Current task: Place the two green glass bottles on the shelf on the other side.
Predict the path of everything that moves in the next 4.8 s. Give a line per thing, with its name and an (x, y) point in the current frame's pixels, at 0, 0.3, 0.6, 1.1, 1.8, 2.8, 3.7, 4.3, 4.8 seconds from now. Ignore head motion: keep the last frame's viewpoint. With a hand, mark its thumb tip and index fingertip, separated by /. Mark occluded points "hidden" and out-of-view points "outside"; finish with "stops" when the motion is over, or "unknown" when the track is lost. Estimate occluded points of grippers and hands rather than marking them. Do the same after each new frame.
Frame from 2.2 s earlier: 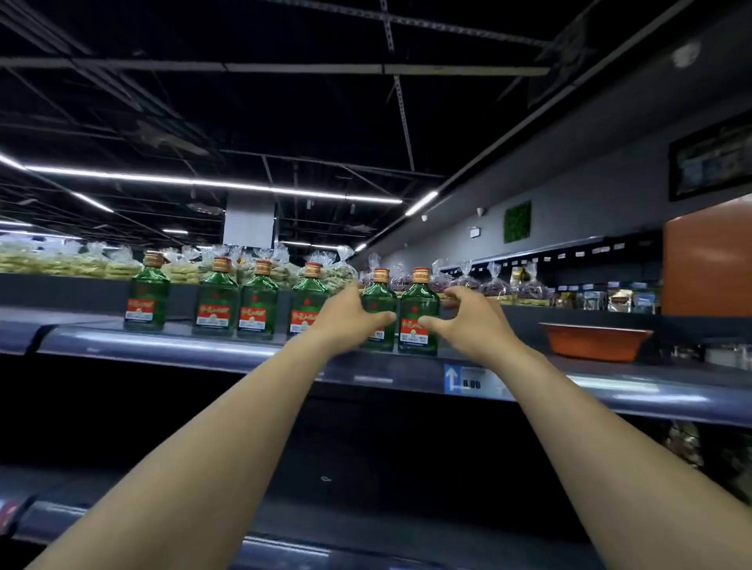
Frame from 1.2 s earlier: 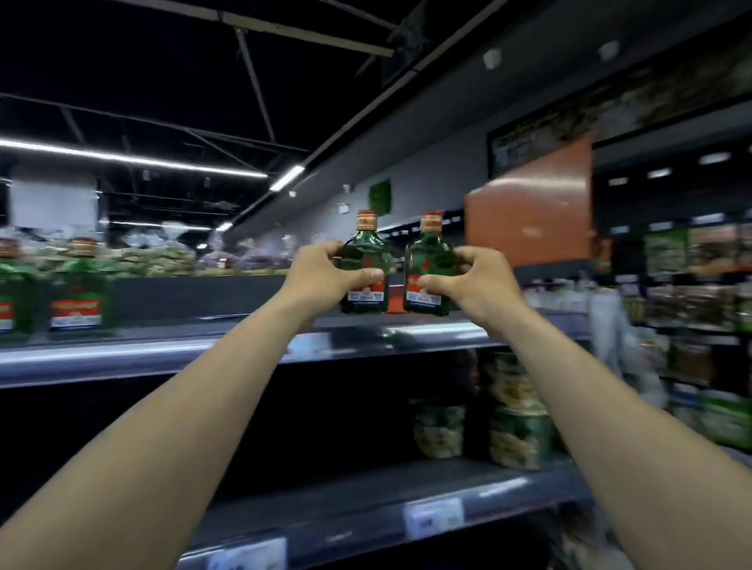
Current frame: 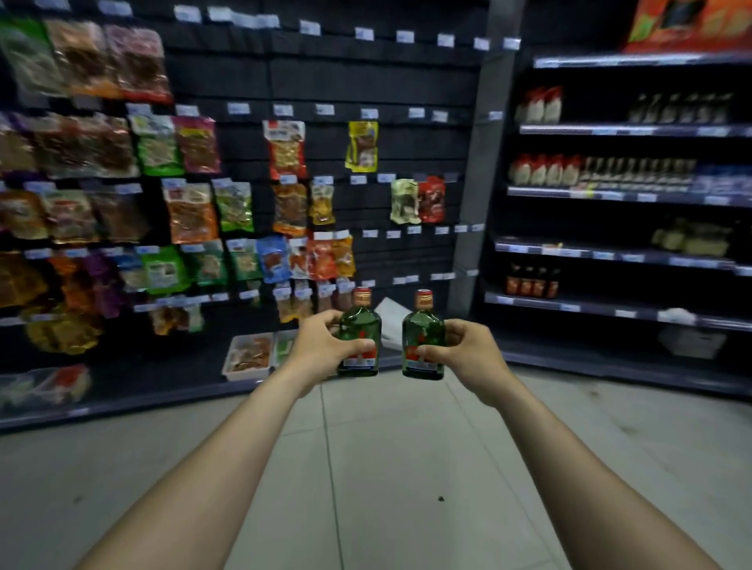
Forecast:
small green glass bottle: (360, 337) (450, 282) (506, 250) (549, 220) (599, 173) (646, 108) (647, 111) (651, 110) (656, 110)
small green glass bottle: (423, 340) (492, 285) (544, 251) (581, 222) (627, 178) (666, 107) (659, 111) (662, 110) (670, 110)
left hand: (373, 346)/(359, 326) (459, 290)/(449, 277) (512, 258)/(505, 245) (554, 225)/(547, 218) (601, 178)/(598, 170) (648, 109)/(645, 105) (641, 121)/(635, 116) (645, 118)/(637, 112) (631, 142)/(630, 133)
right hand: (416, 353)/(423, 334) (486, 295)/(491, 283) (539, 260)/(541, 251) (577, 228)/(578, 221) (623, 184)/(625, 179) (660, 111)/(663, 105) (658, 120)/(662, 113) (664, 115)/(670, 108) (645, 136)/(647, 127)

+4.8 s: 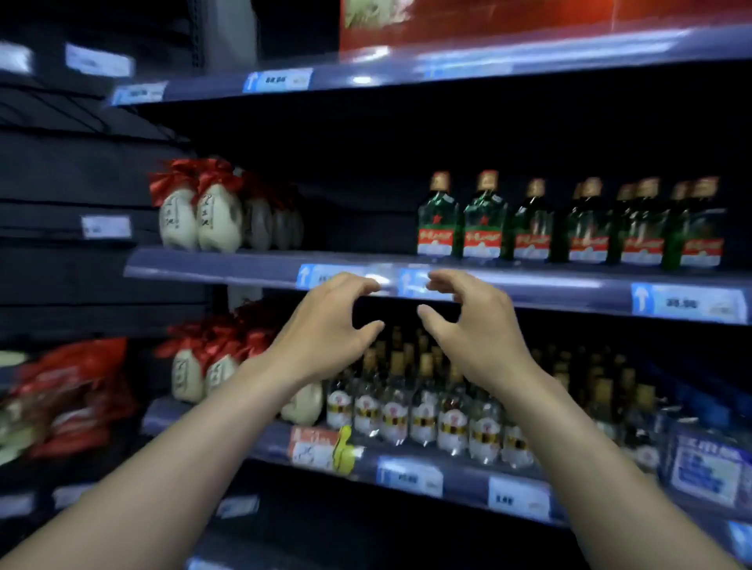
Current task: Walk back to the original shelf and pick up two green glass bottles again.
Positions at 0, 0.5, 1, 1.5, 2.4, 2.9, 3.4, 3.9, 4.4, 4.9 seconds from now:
left hand: (380, 326)/(376, 292) outside unknown
right hand: (420, 307)/(427, 277) outside unknown

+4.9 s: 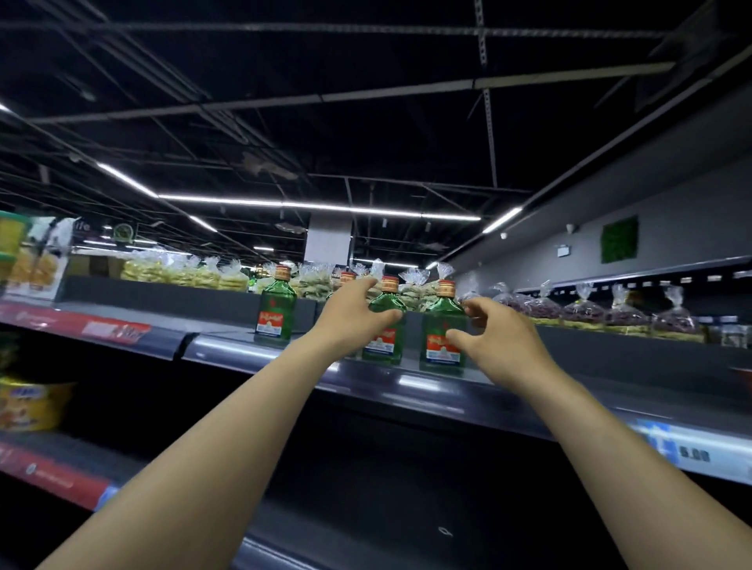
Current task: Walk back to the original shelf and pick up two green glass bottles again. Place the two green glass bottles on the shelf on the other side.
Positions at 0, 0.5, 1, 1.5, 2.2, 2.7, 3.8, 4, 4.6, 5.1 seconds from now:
small green glass bottle: (385, 324) (385, 324) (397, 322) (667, 362) hidden hidden hidden hidden hidden hidden
small green glass bottle: (444, 333) (448, 332) (460, 323) outside hidden hidden hidden hidden hidden hidden
left hand: (402, 310)/(373, 275) (403, 322)/(378, 284) (418, 322)/(406, 295) (710, 362)/(680, 333) unknown
right hand: (446, 330)/(463, 302) (431, 340)/(460, 305) (445, 332)/(466, 308) outside unknown

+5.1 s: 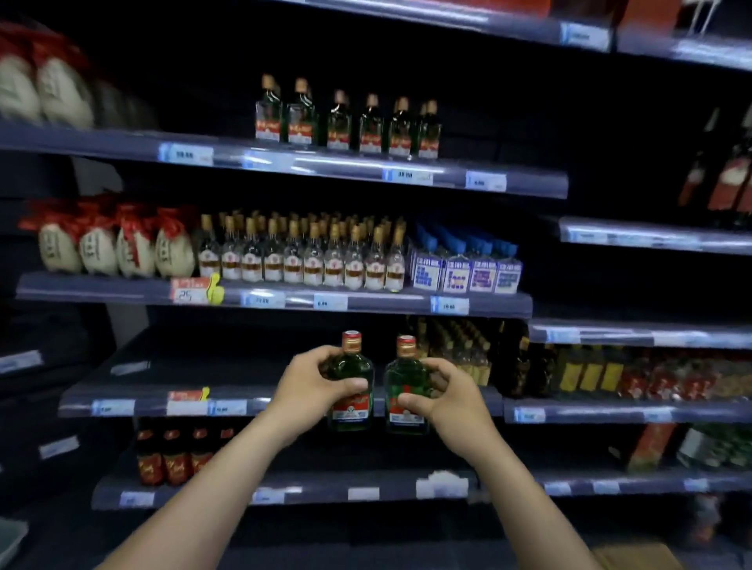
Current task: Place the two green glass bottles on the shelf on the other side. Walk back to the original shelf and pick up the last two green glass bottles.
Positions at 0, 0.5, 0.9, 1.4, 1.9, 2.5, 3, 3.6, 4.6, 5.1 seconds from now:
small green glass bottle: (350, 385) (355, 185) (347, 113) (342, 129) (339, 129) (339, 129) (339, 129) (339, 129) hidden hidden
small green glass bottle: (407, 389) (403, 186) (390, 112) (380, 127) (375, 127) (374, 126) (369, 125) (365, 125) hidden hidden
left hand: (366, 385)/(357, 366) (369, 177)/(359, 162) (359, 106)/(353, 93) (357, 122)/(336, 92) (351, 129)/(334, 75) (329, 138)/(293, 75) (339, 133)/(293, 76) (325, 130)/(295, 94) outside unknown
right hand: (398, 403)/(407, 373) (396, 197)/(405, 176) (382, 118)/(393, 99) (372, 132)/(382, 113) (370, 137)/(383, 111) (372, 137)/(384, 111) (366, 137)/(380, 111) (378, 132)/(388, 113) outside unknown

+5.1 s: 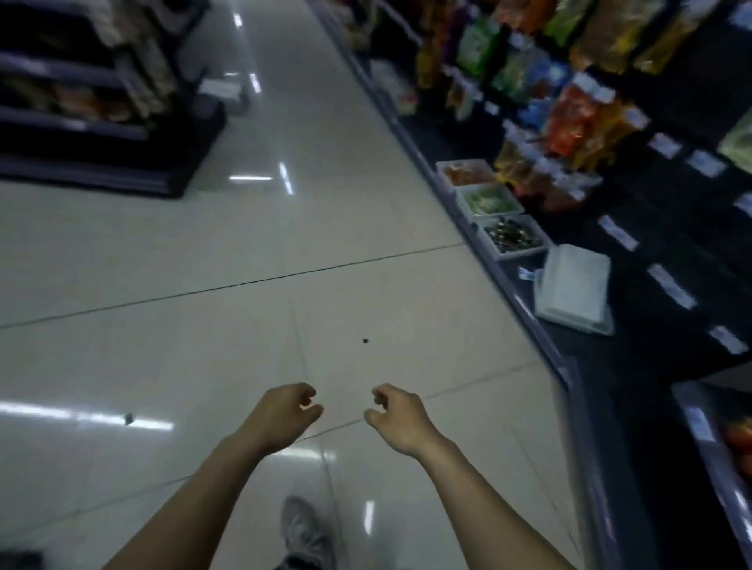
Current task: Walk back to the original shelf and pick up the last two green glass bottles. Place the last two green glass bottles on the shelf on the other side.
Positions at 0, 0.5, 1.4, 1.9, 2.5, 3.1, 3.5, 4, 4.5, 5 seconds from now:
left hand: (322, 408)/(313, 395) (148, 305)/(142, 305) outside outside outside outside outside outside outside outside
right hand: (365, 416)/(374, 398) (181, 294)/(192, 285) outside outside outside outside outside outside outside outside

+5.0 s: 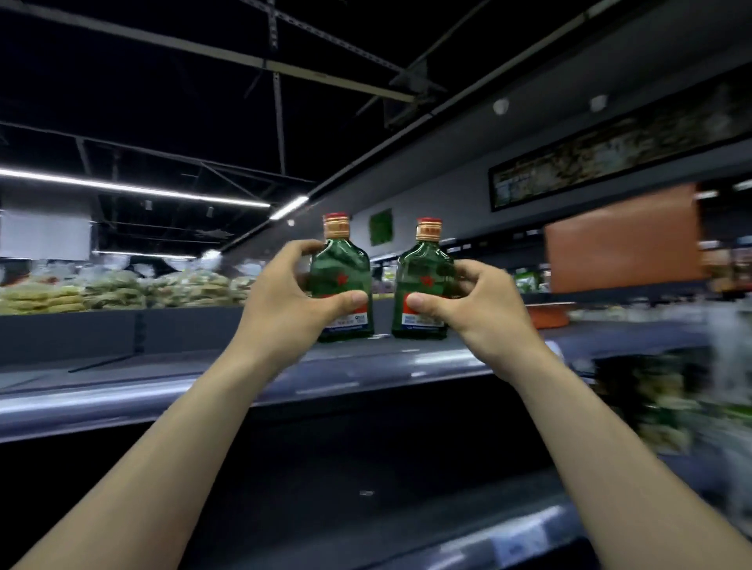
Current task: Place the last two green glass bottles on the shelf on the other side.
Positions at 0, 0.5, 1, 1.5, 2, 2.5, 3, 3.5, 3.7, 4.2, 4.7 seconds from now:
small green glass bottle: (341, 283) outside hidden hidden hidden hidden hidden hidden hidden hidden hidden
small green glass bottle: (424, 284) outside hidden hidden hidden hidden hidden hidden hidden hidden hidden
left hand: (366, 300)/(332, 248) outside unknown
right hand: (404, 305)/(420, 278) outside unknown

